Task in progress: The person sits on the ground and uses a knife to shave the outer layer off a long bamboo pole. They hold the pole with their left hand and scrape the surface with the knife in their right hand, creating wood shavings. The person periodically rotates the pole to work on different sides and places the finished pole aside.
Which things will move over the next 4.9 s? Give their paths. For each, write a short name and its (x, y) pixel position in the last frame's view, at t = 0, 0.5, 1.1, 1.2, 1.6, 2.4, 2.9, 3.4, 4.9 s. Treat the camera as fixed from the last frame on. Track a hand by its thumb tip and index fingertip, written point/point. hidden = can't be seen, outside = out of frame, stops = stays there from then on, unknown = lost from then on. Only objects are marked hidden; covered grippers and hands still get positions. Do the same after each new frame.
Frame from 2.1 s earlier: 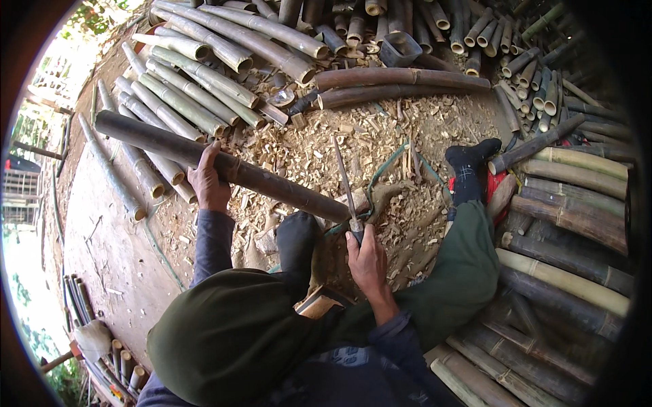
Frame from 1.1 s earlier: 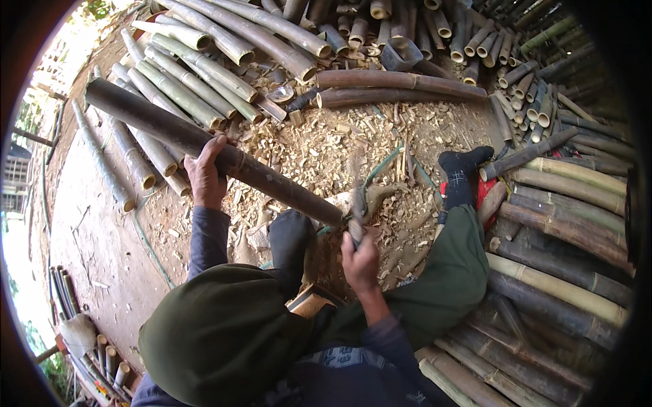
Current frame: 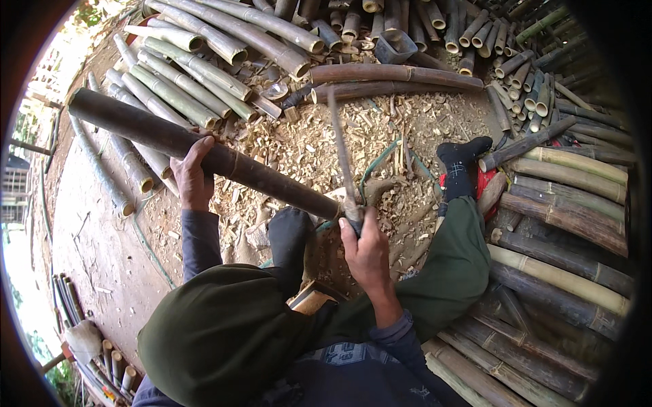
long knife with dark handle: (345, 171) (365, 182) (343, 197) (342, 188) (341, 191) (344, 202) (347, 187) (342, 181) (365, 184)
dark bamboo pole: (212, 156) (208, 170) (209, 160) (208, 165) (207, 163) (208, 165) (204, 170) (200, 179) (204, 166)
left hand: (208, 142)/(198, 133) (194, 142)/(185, 144) (201, 141)/(195, 137) (201, 142)/(195, 137) (201, 147)/(191, 136) (192, 139)/(183, 138) (188, 150)/(180, 138) (174, 154)/(169, 149) (185, 154)/(171, 136)
right hand: (344, 223)/(355, 217) (348, 231)/(360, 226) (345, 231)/(358, 228) (345, 230)/(359, 223) (344, 233)/(356, 232) (345, 233)/(357, 229) stops

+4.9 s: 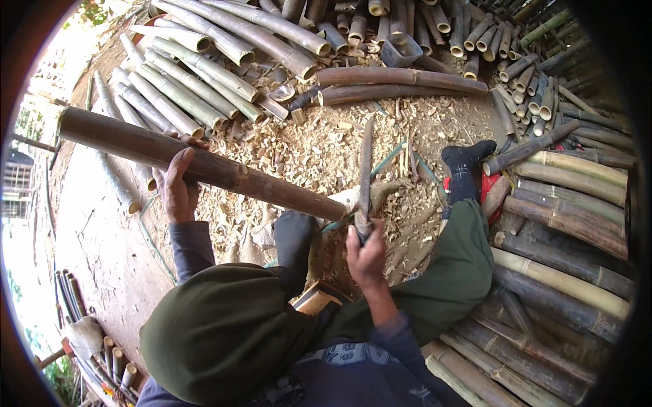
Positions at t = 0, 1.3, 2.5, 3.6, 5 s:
long knife with dark handle: (365, 183) (360, 192) (343, 201) (384, 199) (342, 182)
dark bamboo pole: (206, 167) (232, 105) (180, 86) stops
reddish-brown bamboo pole: (403, 77) (403, 77) (403, 77) (346, 34) (222, 159)
left hand: (187, 155)/(173, 137) (309, 187)/(304, 158) (290, 128)/(285, 105) (299, 35)/(320, 38) (212, 131)/(205, 132)
right hand: (344, 229)/(356, 224) (359, 231)/(364, 234) (346, 234)/(354, 237) (362, 229)/(364, 230) (343, 228)/(355, 225)

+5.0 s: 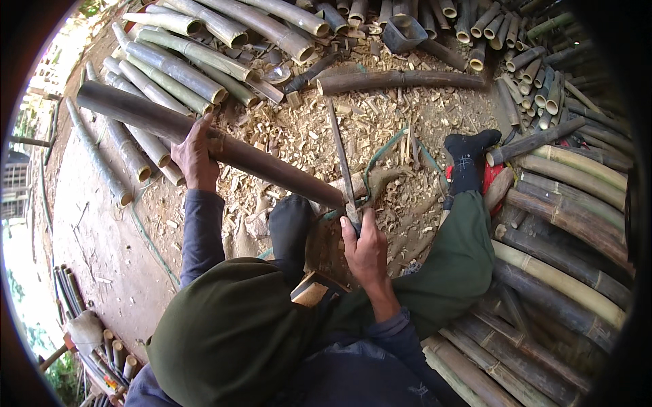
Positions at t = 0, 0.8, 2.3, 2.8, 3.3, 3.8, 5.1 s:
long knife with dark handle: (344, 171) (352, 169) (342, 180) (345, 169) (350, 163) (349, 206) (347, 189)
reddish-brown bamboo pole: (216, 146) (213, 135) (200, 155) (197, 164) (198, 154) stops
left hand: (206, 115)/(199, 116) (215, 115)/(208, 113) (193, 138)/(182, 127) (177, 137)/(171, 136) (187, 132)/(177, 126) (190, 138)/(181, 121) (184, 132)/(174, 127)

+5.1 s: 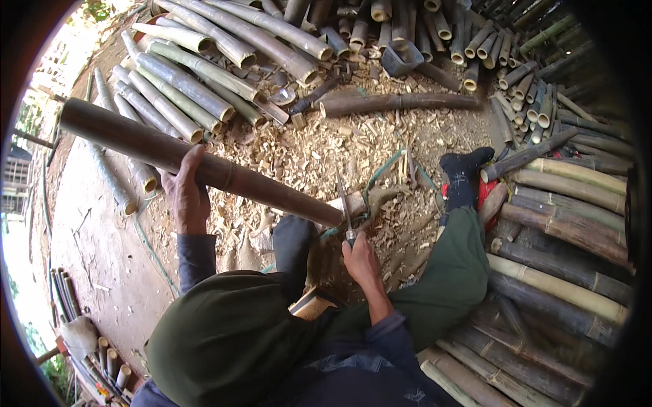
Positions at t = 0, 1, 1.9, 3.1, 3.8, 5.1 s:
long knife with dark handle: (344, 207) (344, 180) (345, 184) (363, 202) (369, 196) (352, 189)
reddish-brown bamboo pole: (207, 167) (201, 169) (199, 178) (323, 71) (213, 125) (220, 159)
left hand: (193, 148)/(183, 142) (197, 152)/(183, 138) (190, 160)/(179, 148) (314, 143)/(302, 120) (203, 106)/(210, 102) (211, 132)/(203, 131)
right hand: (345, 241)/(357, 239) (342, 231)/(355, 225) (342, 234)/(355, 227) (348, 231)/(351, 236) (350, 230)/(355, 230) (345, 235)/(357, 229)

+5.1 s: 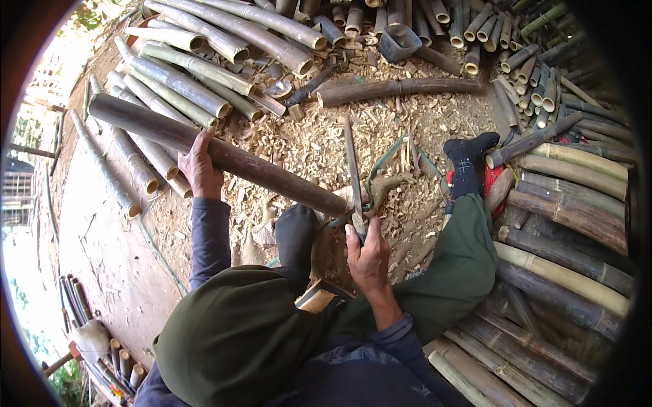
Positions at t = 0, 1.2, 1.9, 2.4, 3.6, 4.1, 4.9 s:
reddish-brown bamboo pole: (219, 155) (211, 165) (207, 166) (205, 174) (205, 174) (204, 171) (201, 179)
left hand: (208, 128)/(200, 128) (193, 140)/(186, 142) (196, 150)/(185, 138) (186, 151)/(179, 152) (175, 148)/(172, 145) (186, 149)/(177, 148) (176, 152)/(171, 153)

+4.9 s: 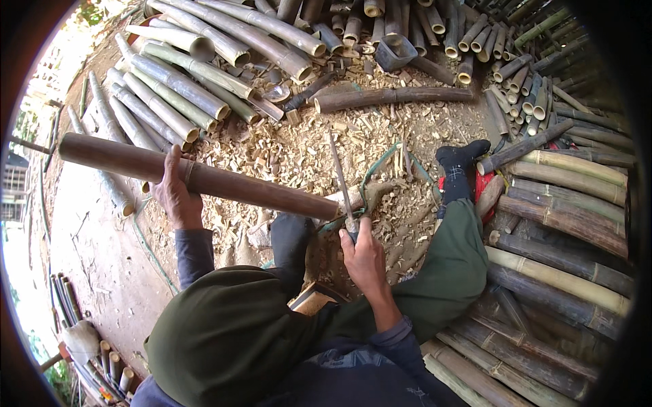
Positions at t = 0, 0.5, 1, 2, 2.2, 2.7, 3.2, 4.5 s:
long knife with dark handle: (342, 186) (346, 171) (369, 177) (345, 208) (343, 187) (348, 181) (365, 193) (358, 133)
reddish-brown bamboo pole: (201, 178) (204, 166) (202, 165) (207, 158) (203, 165) (205, 168) (197, 133) (262, 114)
left hand: (177, 150)/(172, 150) (191, 143)/(180, 139) (193, 149)/(179, 135) (192, 139)/(183, 125) (185, 138)/(177, 135) (186, 144)/(178, 135) (176, 121)/(166, 113) (280, 157)/(233, 92)
right hand: (343, 232)/(356, 228) (340, 224)/(354, 219) (348, 223)/(360, 220) (343, 229)/(355, 227) (342, 227)/(356, 224) (345, 228)/(357, 223) (354, 232)/(363, 231) (364, 175)/(375, 172)

